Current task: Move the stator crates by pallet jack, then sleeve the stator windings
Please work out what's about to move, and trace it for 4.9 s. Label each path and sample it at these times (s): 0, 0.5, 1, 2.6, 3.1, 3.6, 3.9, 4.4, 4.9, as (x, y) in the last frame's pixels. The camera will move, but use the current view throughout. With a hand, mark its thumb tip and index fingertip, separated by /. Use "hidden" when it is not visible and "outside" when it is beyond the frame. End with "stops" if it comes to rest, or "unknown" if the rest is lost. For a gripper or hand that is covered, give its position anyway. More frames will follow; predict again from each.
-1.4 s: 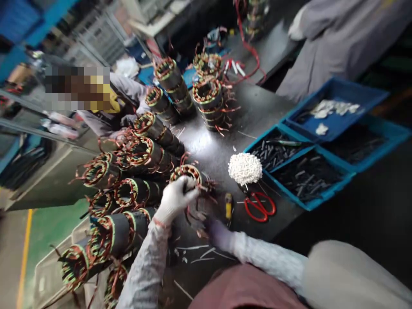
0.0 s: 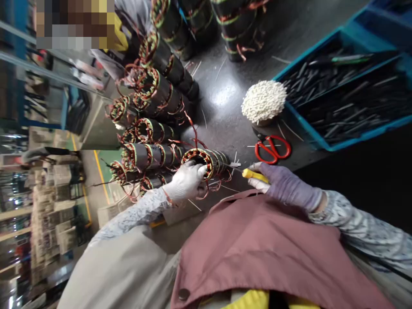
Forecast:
yellow-handled hook tool: (252, 175) (244, 181) (245, 180) hidden (215, 161) (230, 169) (237, 173) hidden hidden
left hand: (203, 187)/(206, 170) (213, 182)/(206, 170) (212, 181)/(207, 169) (206, 183)/(200, 173) (200, 185)/(196, 175) (196, 183)/(194, 173) (198, 181)/(192, 171) stops

